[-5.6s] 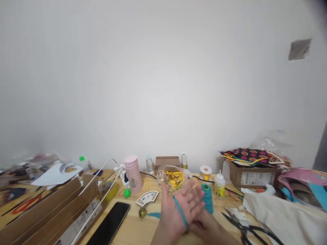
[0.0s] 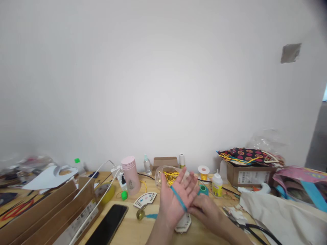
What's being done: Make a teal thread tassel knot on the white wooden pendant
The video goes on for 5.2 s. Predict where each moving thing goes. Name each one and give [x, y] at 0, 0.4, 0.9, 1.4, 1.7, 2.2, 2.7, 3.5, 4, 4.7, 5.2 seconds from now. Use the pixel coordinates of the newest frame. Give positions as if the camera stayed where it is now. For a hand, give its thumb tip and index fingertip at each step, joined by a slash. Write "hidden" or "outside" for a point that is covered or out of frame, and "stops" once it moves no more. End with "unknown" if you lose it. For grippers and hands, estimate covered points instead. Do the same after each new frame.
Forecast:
teal thread bundle: [179, 198] [178, 195] [188, 212] [168, 197] [150, 206] [156, 221] [161, 236] outside [178, 223] [175, 209] [186, 240]
left hand: [165, 172]/[187, 169] [166, 172]/[181, 169] [176, 180]/[197, 185] [174, 176]/[172, 187] [162, 190]/[157, 203] unknown

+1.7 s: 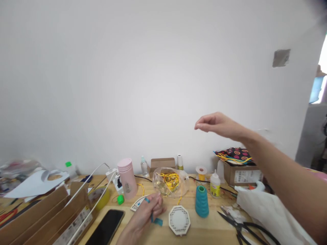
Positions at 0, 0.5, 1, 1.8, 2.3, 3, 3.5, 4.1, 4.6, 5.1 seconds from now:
teal thread bundle: [151, 211] [156, 226] [162, 241] outside [178, 227] [175, 212] [187, 244] [172, 212] [191, 243] outside
right hand: [197, 126]/[195, 131] [229, 167]/[223, 165] outside [184, 229]/[184, 241] [197, 237]/[194, 243] [191, 242]/outside [186, 214]/[186, 218] [191, 235]/[191, 244] [182, 212]/[184, 213] unknown

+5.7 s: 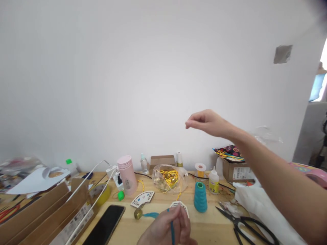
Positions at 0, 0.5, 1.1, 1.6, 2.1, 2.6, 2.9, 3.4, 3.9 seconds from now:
teal thread bundle: [172, 231] [184, 233] outside [184, 235] [180, 220] outside [176, 208] [195, 241] [183, 217]
left hand: [179, 202]/[185, 226] [198, 225]/outside [179, 206]/outside [169, 192]/[195, 203] [165, 191]/[183, 187] [181, 202]/[225, 242] [163, 182]/[179, 180] [182, 196]/[212, 215] [168, 183]/[192, 189]
right hand: [186, 124]/[187, 131] [203, 204]/[188, 200] [195, 222]/[196, 231] [196, 234]/outside [196, 238]/outside [187, 212]/[186, 218] [197, 233]/[197, 244] [187, 212]/[189, 215] unknown

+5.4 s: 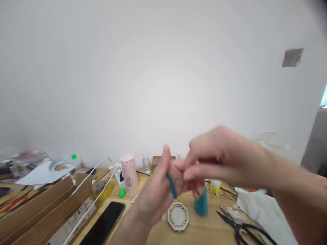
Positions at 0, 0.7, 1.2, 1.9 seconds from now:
teal thread bundle: [172, 186] outside [173, 212] [178, 220]
left hand: [169, 148]/[204, 170] [177, 203]/outside [161, 182]/[178, 181] [164, 185]/[188, 188]
right hand: [187, 174]/[188, 187] [180, 216]/[182, 220] [196, 236]/outside [191, 234]/[189, 244]

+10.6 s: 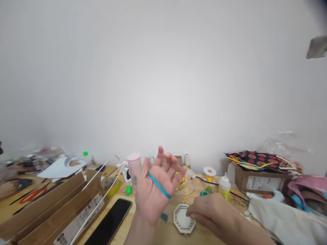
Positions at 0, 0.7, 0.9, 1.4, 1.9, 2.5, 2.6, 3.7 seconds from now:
teal thread bundle: [159, 186] [191, 232] [188, 213] [175, 167] [193, 219] [161, 195] [154, 190] [177, 195]
left hand: [153, 159]/[161, 149] [177, 190]/[218, 232] [172, 171]/[211, 196] [161, 148]/[184, 148] [188, 179]/[228, 231] [143, 140]/[137, 147] [144, 145]/[134, 143] [159, 168]/[184, 163]
right hand: [192, 208]/[191, 217] [183, 202]/[185, 204] [187, 191]/[189, 200] [196, 182]/[196, 191] [186, 184]/[189, 188] [192, 143]/[193, 150] [189, 167]/[191, 174] [192, 210]/[192, 217]

